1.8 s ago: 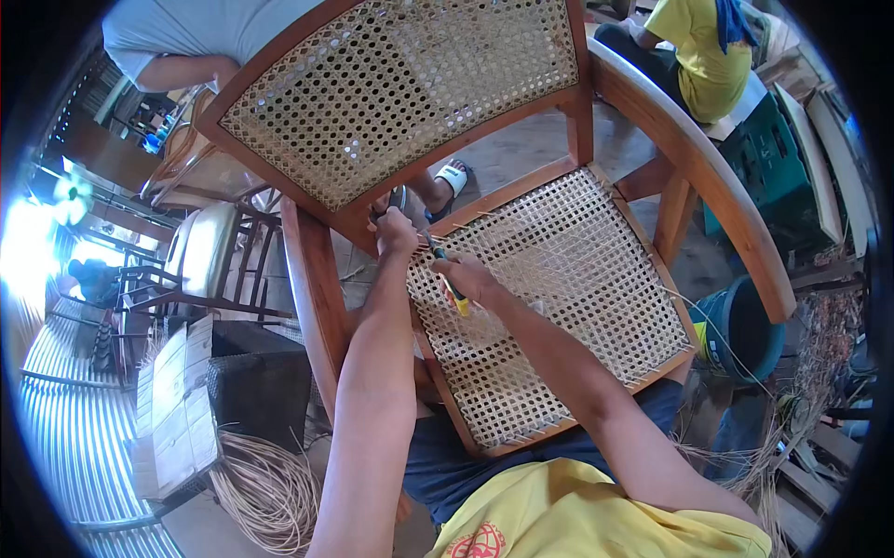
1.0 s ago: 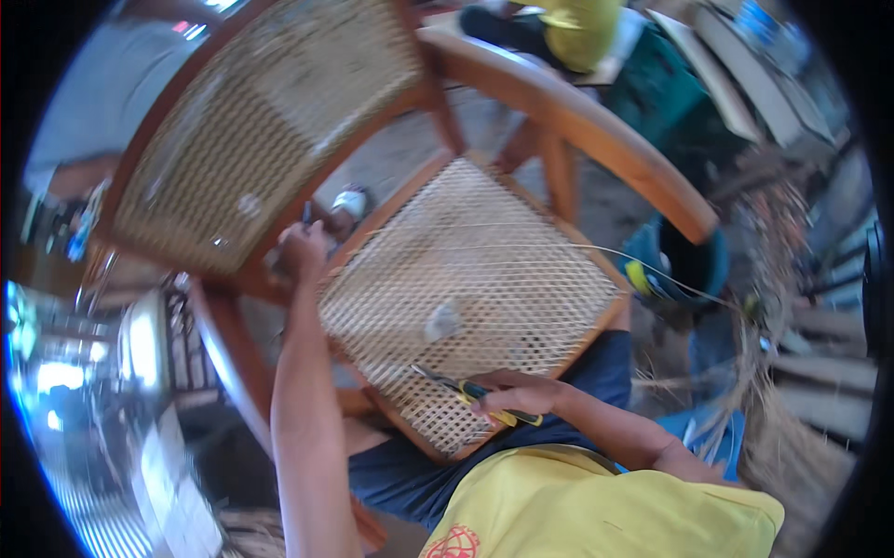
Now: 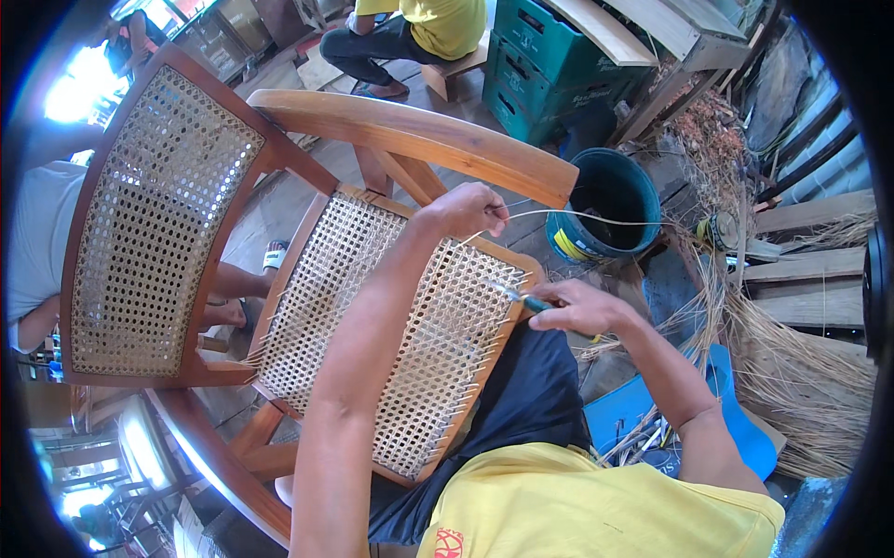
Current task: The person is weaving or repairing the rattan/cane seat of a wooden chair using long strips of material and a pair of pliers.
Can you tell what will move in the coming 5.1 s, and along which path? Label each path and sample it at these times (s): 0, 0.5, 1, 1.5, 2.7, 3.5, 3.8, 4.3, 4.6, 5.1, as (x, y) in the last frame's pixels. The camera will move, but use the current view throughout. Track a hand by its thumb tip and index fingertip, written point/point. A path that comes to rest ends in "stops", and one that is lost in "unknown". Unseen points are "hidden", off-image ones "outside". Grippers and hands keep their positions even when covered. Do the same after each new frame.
yellow-handled pruning shears: (534, 303) (524, 265) (523, 277) (429, 378) (441, 369) stops
long thin rattan strip: (559, 212) (577, 218) (583, 211) (599, 245) (604, 280) (571, 199) (567, 176) (505, 219) (564, 202) (571, 204)
left hand: (501, 233)/(502, 223) (527, 235)/(529, 223) (531, 232)/(531, 223) (409, 296)/(392, 292) (490, 227)/(487, 224) (451, 222)/(455, 225) (447, 246)/(446, 243) (441, 244)/(441, 245) (446, 245)/(443, 247) (446, 249)/(446, 255)
right hand: (535, 324)/(529, 303) (530, 286)/(534, 248) (528, 307)/(527, 280) (443, 405)/(418, 369) (564, 248)/(554, 246) (495, 231)/(498, 220) (494, 230)/(494, 217) (492, 233)/(493, 221) (495, 234)/(495, 222) (498, 237)/(498, 226)

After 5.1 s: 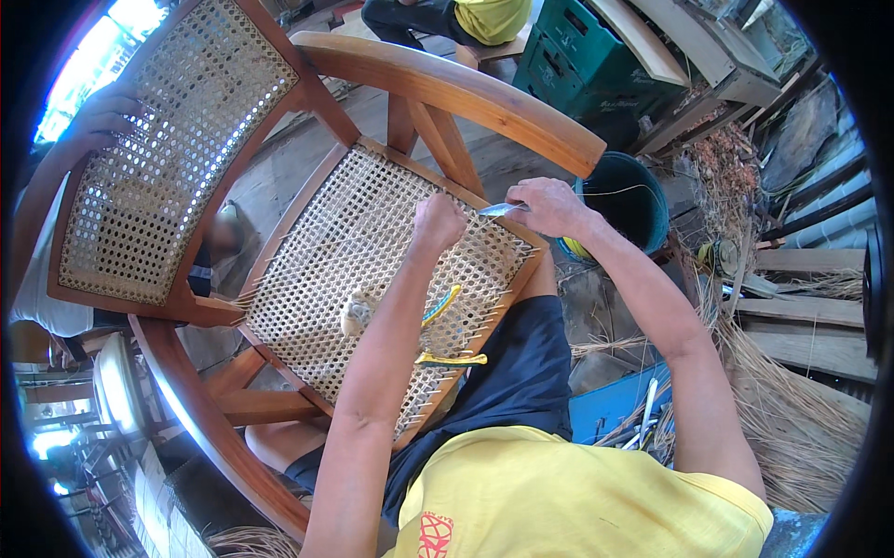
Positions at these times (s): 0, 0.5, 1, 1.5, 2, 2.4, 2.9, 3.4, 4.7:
small metal knife: (503, 208) (514, 200) (501, 212) (492, 209) (498, 213) (501, 214) (506, 217) (491, 215) (480, 192)
long thin rattan strip: (590, 194) (603, 190) (602, 205) (584, 191) (584, 223) (589, 229) (591, 228) (590, 241) (567, 228)
left hand: (458, 218)/(457, 224) (466, 216)/(459, 210) (464, 221)/(459, 223) (467, 218)/(462, 217) (467, 215)/(463, 211) (470, 215)/(465, 212) (475, 216)/(469, 214) (467, 215)/(467, 197) (466, 212)/(468, 192)
right hand: (514, 213)/(515, 204) (523, 205)/(527, 197) (510, 215)/(518, 209) (502, 211)/(512, 205) (506, 222)/(516, 215) (505, 219)/(511, 213) (512, 225)/(515, 217) (508, 229)/(507, 220) (487, 212)/(493, 209)

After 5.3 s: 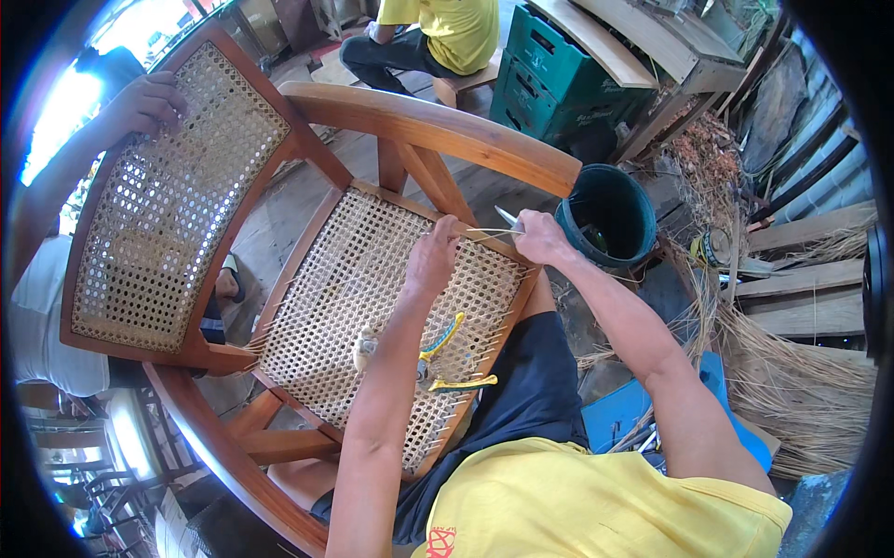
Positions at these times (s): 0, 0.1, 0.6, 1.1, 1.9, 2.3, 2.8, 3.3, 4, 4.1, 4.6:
yellow-handled pruning shears: (443, 361) (443, 361) (443, 361) (443, 361) (443, 361) (443, 361) (443, 361) (443, 361) (443, 361) (443, 361) (458, 318)
small metal knife: (511, 220) (519, 213) (556, 215) (505, 345) (446, 403) (375, 415) (338, 419) (459, 418) (380, 447) (376, 447) (384, 445)
long thin rattan strip: (559, 247) (530, 221) (557, 221) (537, 389) (559, 379) (541, 341) (580, 334) (515, 406) (469, 378) (532, 346) (455, 389)
left hand: (457, 242)/(454, 219) (454, 244)/(449, 223) (466, 261)/(460, 234) (483, 323)/(502, 322) (454, 382)/(466, 383) (363, 380)/(381, 385) (307, 401)/(316, 398) (480, 405)/(479, 399) (356, 413)/(359, 412) (349, 416)/(353, 414) (360, 412)/(362, 412)
right hand: (517, 232)/(522, 230) (514, 222)/(525, 225) (545, 226)/(558, 235) (490, 378)/(495, 378) (478, 388)/(482, 381) (605, 325)/(606, 323) (791, 243)/(797, 248) (529, 377)/(526, 347) (466, 379)/(456, 334) (461, 387)/(432, 337) (479, 348)/(456, 304)

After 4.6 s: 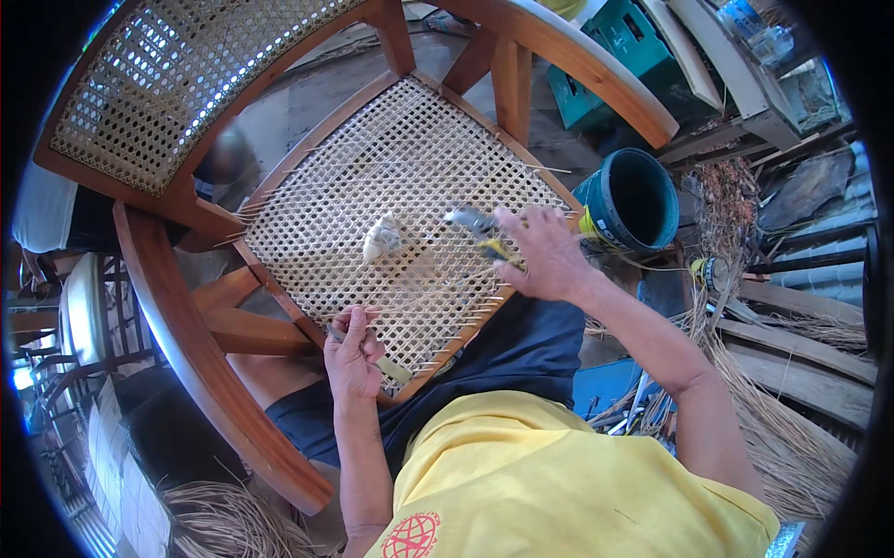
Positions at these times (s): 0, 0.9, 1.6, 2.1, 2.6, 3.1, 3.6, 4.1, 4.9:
yellow-handled pruning shears: (494, 234) (462, 251) stops
small metal knife: (372, 356) (307, 321) (396, 294) (448, 225) (487, 175) hidden hidden hidden hidden
long thin rattan strip: (468, 310) (557, 259) (545, 221) (549, 161) (532, 163) (525, 163) (525, 164) (514, 172) (604, 170)
left hand: (354, 311)/(356, 311) (313, 275)/(311, 279) (393, 227)/(399, 226) (472, 166)/(458, 177) (484, 175)/(473, 178) (488, 171)/(481, 170) (496, 168)/(490, 164) (494, 181)/(481, 192) (420, 149)/(398, 153)
right hand: (505, 272)/(498, 218) (618, 269)/(617, 264) (564, 207)/(560, 202) (553, 160)/(552, 159) (549, 163)/(550, 160) (539, 160)/(541, 156) (539, 160)/(539, 158) (528, 166)/(528, 162) (530, 163)/(525, 161)

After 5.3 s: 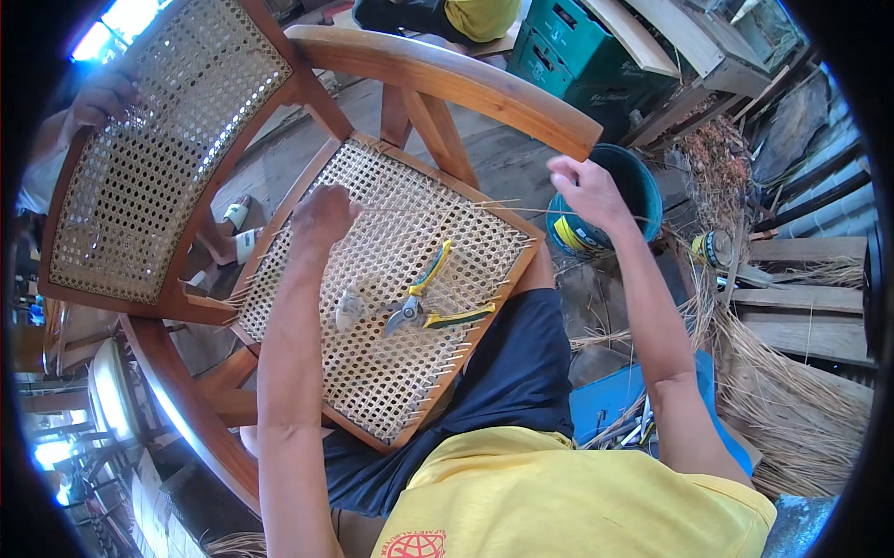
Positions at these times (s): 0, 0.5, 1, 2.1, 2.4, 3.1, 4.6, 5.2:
long thin rattan strip: (531, 209) (567, 217) (542, 210) (560, 212) (562, 215) (572, 216) (555, 211) (545, 209)
left hand: (357, 208)/(339, 208) (379, 192)/(362, 208) (432, 224)/(426, 233) (444, 215)/(424, 224) (357, 214)/(339, 234) (420, 234)/(420, 229) (416, 223)/(412, 219) (433, 219)/(421, 236)
right hand: (557, 177)/(554, 173) (429, 187)/(428, 191) (492, 191)/(487, 192) (481, 208)/(479, 203) (437, 210)/(438, 206) (467, 198)/(466, 195) (458, 197)/(455, 196) (449, 209)/(446, 209)

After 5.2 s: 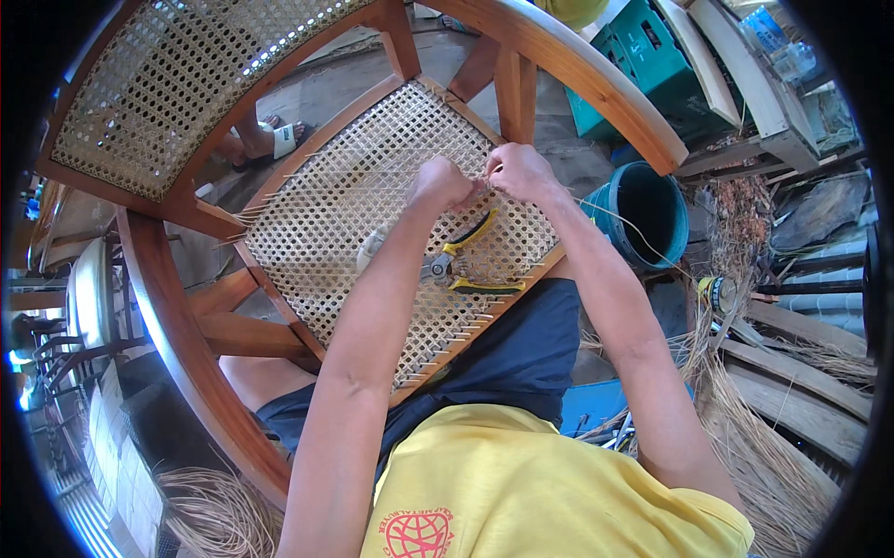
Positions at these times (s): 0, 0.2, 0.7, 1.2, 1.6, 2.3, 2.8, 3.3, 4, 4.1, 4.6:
small metal knife: hidden hidden (444, 171) hidden hidden (440, 191) (430, 189) (418, 187) hidden hidden hidden
left hand: (478, 182)/(460, 196) (407, 172)/(380, 182) (447, 165)/(428, 183) (447, 188)/(441, 193) (473, 170)/(450, 195) (440, 182)/(420, 195) (451, 174)/(432, 192) (411, 192)/(407, 203) (439, 185)/(439, 181) (439, 184)/(437, 174) (450, 180)/(431, 184)
right hand: (497, 177)/(493, 176) (495, 178)/(495, 176) (479, 165)/(484, 163) (492, 167)/(495, 164) (482, 178)/(480, 173) (473, 168)/(481, 166) (465, 170)/(474, 169) (449, 165)/(452, 163) (475, 167)/(487, 169) (471, 165)/(483, 166) (470, 179)/(476, 172)

